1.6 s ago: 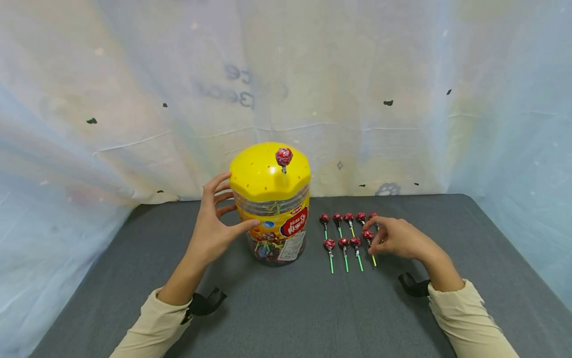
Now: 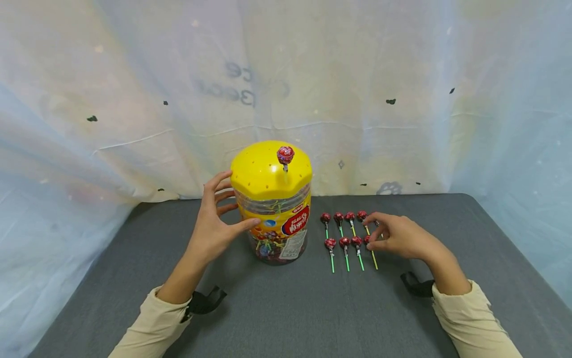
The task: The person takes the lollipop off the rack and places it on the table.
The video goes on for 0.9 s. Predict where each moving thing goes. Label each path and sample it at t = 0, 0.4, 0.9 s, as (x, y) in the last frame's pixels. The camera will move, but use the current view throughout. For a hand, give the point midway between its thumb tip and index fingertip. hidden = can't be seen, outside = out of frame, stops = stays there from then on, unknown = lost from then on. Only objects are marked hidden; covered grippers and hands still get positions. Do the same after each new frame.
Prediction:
right hand: (362, 238) (334, 228) unknown

